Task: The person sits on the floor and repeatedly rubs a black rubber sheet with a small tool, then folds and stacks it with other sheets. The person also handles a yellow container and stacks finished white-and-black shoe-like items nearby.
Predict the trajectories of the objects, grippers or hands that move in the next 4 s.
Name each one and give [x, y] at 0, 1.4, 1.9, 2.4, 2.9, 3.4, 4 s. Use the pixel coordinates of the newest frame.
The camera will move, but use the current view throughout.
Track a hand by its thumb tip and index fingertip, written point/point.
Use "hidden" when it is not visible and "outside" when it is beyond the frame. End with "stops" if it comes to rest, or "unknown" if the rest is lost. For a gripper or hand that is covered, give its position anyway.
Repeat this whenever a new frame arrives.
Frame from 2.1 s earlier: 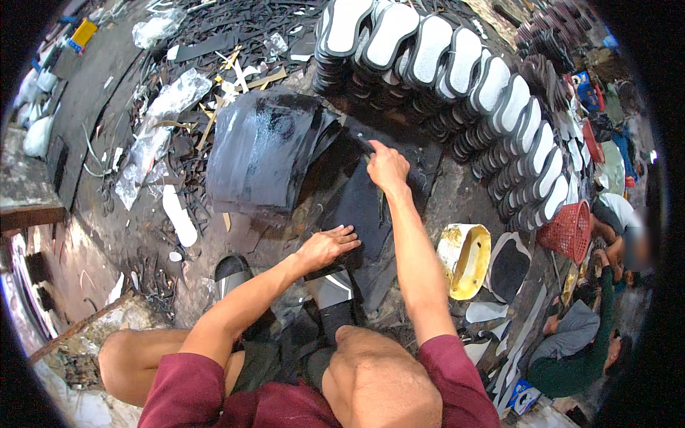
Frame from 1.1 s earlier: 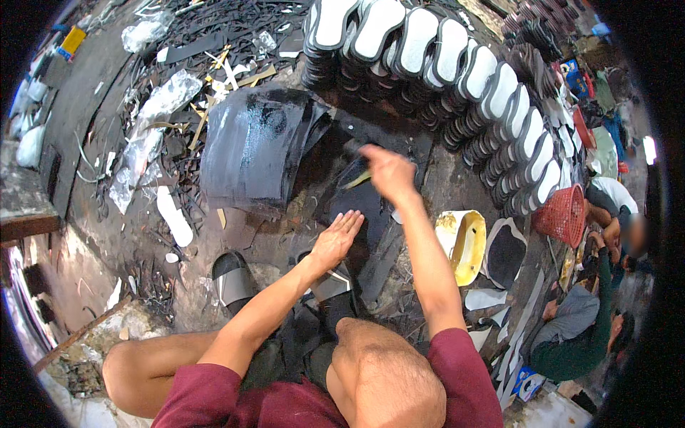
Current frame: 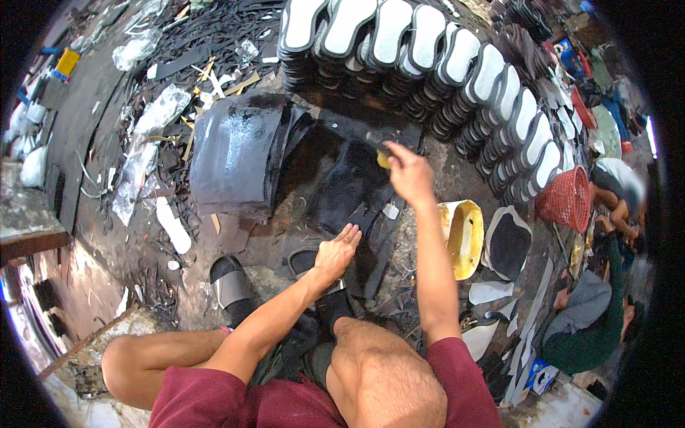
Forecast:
flat dark glue scraper: [379, 147] [337, 234] [459, 207] [463, 219] [438, 157] [322, 141] [286, 127]
black rubber sheet: [351, 187] [356, 183] [354, 181] [243, 136] [245, 150] stops
left hand: [349, 247]/[358, 231] [320, 215]/[307, 200] [332, 205]/[310, 201] [219, 171]/[199, 169] [335, 238]/[345, 217] [333, 243]/[342, 226] [340, 235]/[348, 218]
right hand: [392, 157]/[389, 145] [346, 249]/[333, 237] [459, 221]/[465, 206] [464, 232]/[473, 218] [444, 176]/[453, 157] [339, 157]/[336, 141] [306, 147]/[300, 125]

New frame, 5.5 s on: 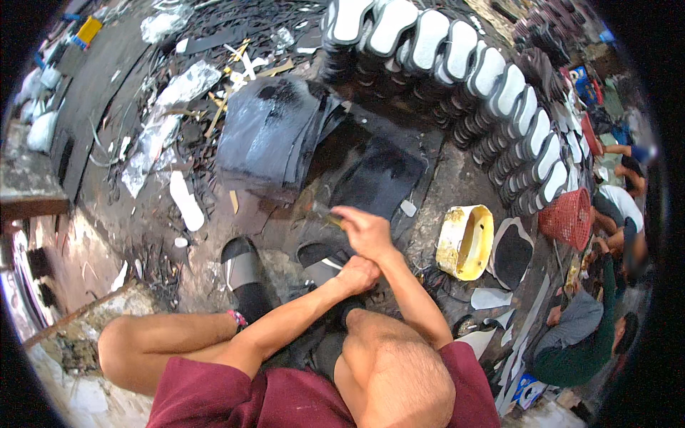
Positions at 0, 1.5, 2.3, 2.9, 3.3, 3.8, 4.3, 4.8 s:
flat dark glue scraper: [327, 214] [404, 151] [364, 230] [426, 169] [364, 173] [390, 138] [358, 153] [364, 174]
black rubber sheet: [377, 184] [377, 184] [384, 169] [263, 131] stops
left hand: [371, 276]/[373, 272] [367, 235]/[377, 215] [354, 189]/[341, 180] [294, 198]/[288, 180] [355, 234]/[363, 220] [353, 237]/[360, 216] [361, 242]/[361, 215] [376, 260]/[383, 249]
right hand: [346, 224]/[338, 209] [411, 157]/[410, 143] [375, 242]/[363, 231] [433, 187]/[435, 170] [371, 188]/[370, 169] [387, 147]/[396, 136] [372, 162]/[364, 153] [373, 193]/[378, 179]

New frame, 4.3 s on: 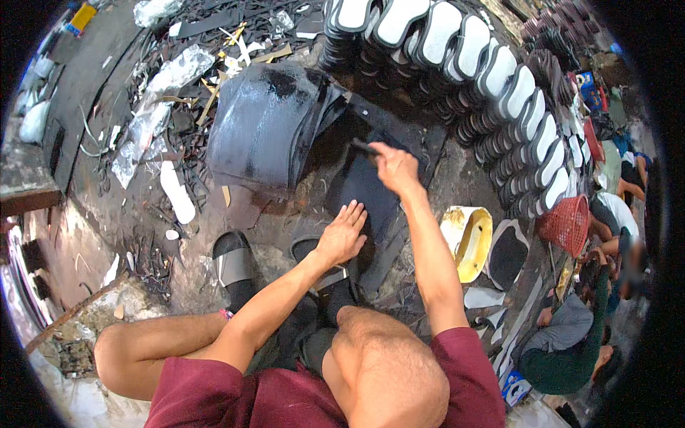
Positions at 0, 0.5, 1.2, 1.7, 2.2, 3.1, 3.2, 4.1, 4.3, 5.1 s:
flat dark glue scraper: [365, 148] [371, 172] [395, 158] [386, 170] [352, 197] [366, 236] [365, 238] [317, 110] [234, 82] [207, 212]
black rubber sheet: [364, 187] [364, 187] [364, 187] [364, 187] [364, 187] [371, 138] [350, 123] [266, 127] stops
left hand: [363, 239]/[364, 212] [377, 258]/[384, 247] [356, 236]/[369, 222] [356, 235]/[369, 219] [318, 201]/[314, 185] [320, 182]/[305, 171] [295, 174]/[276, 161] [355, 235]/[358, 220] [367, 235]/[371, 219] [365, 233]/[369, 212]
right hand: [379, 158]/[371, 148] [379, 193]/[385, 177] [404, 156]/[396, 145] [404, 177]/[393, 169] [370, 205]/[360, 198] [377, 248]/[368, 237] [382, 250]/[374, 238] [329, 130]/[327, 112] [251, 92]/[247, 88] [236, 197]/[220, 194]

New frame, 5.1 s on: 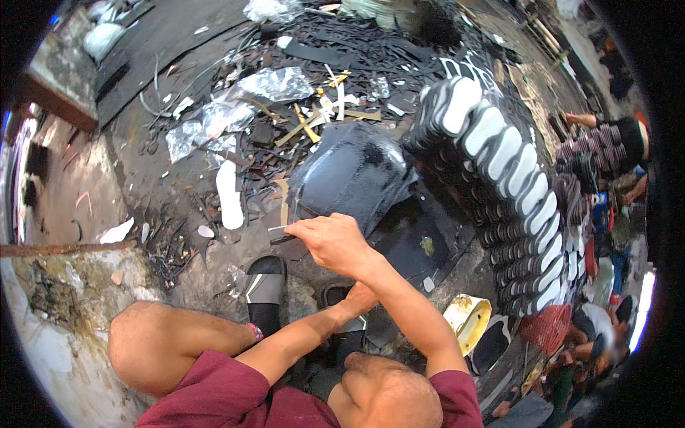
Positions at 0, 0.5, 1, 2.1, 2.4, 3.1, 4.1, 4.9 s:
flat dark glue scraper: [280, 233] [462, 244] [427, 225] [428, 236] [431, 234] [391, 268] [371, 288] [468, 314]
left hand: [384, 296]/[394, 280] [374, 291]/[385, 280] [371, 294]/[384, 280] [375, 305]/[388, 294] [377, 305]/[386, 289] [351, 271]/[349, 258] [352, 270]/[346, 248] [392, 279]/[392, 260]
right hand: [314, 232]/[300, 223] [458, 255]/[467, 247] [430, 226]/[436, 215] [434, 255]/[440, 241] [427, 243]/[426, 232] [402, 281]/[395, 270] [383, 303]/[379, 291] [464, 322]/[468, 316]

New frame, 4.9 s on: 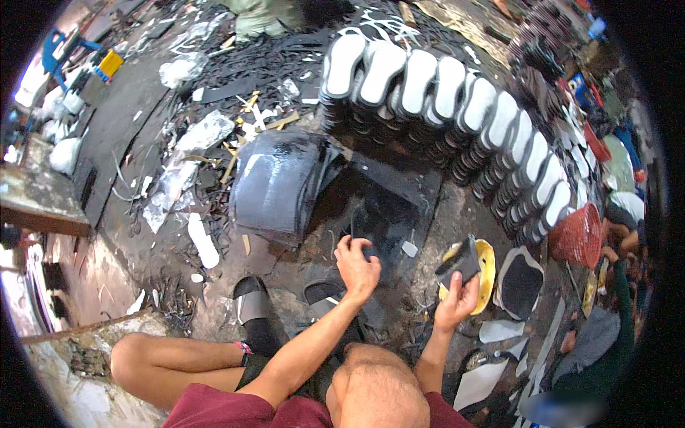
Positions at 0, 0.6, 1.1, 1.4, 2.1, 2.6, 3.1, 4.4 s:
flat dark glue scraper: [459, 264] [477, 270] [436, 215] [372, 218] [304, 188] [386, 193] [351, 228] [348, 267]
black rubber sheet: [380, 223] [365, 185] [284, 185] [275, 186] stops
left hand: [368, 258]/[358, 240] [321, 215]/[311, 191] [263, 221]/[239, 206] [373, 287]/[375, 264] [365, 286]/[367, 264] [366, 288]/[367, 269] [374, 305]/[382, 289] [325, 268]/[328, 256]
right hand: [456, 275]/[461, 267] [477, 279]/[486, 268] [430, 230]/[439, 214] [384, 221]/[381, 209] [334, 208]/[329, 194] [385, 201]/[393, 192] [366, 231]/[358, 224] [367, 271]/[357, 264]

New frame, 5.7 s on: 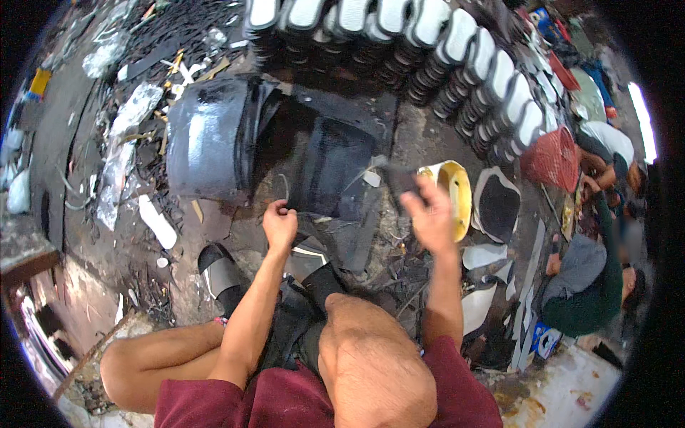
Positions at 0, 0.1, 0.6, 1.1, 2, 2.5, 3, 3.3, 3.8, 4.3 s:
flat dark glue scraper: [396, 180] [454, 179] [487, 196] [523, 191] [321, 196] [346, 237] [440, 232] [378, 181] [214, 74] [178, 231]
black rubber sheet: [333, 169] [329, 169] [327, 162] [316, 157] [316, 156] [229, 100] [209, 140] [201, 145] stops
left hand: [290, 211]/[281, 202] [294, 207]/[282, 200] [303, 198]/[289, 189] [287, 186]/[268, 180] [285, 192]/[270, 188] [201, 170]/[181, 158] [188, 187]/[160, 179] [162, 207]/[148, 201] [219, 412]/[212, 411] [89, 232]/[78, 222]
right hand: [403, 198]/[407, 180] [451, 189]/[457, 170] [480, 204]/[488, 190] [521, 200]/[527, 182] [342, 198]/[327, 193] [382, 238]/[370, 223] [437, 252]/[443, 240] [414, 253]/[421, 240] [229, 69]/[230, 52] [204, 216]/[191, 222]

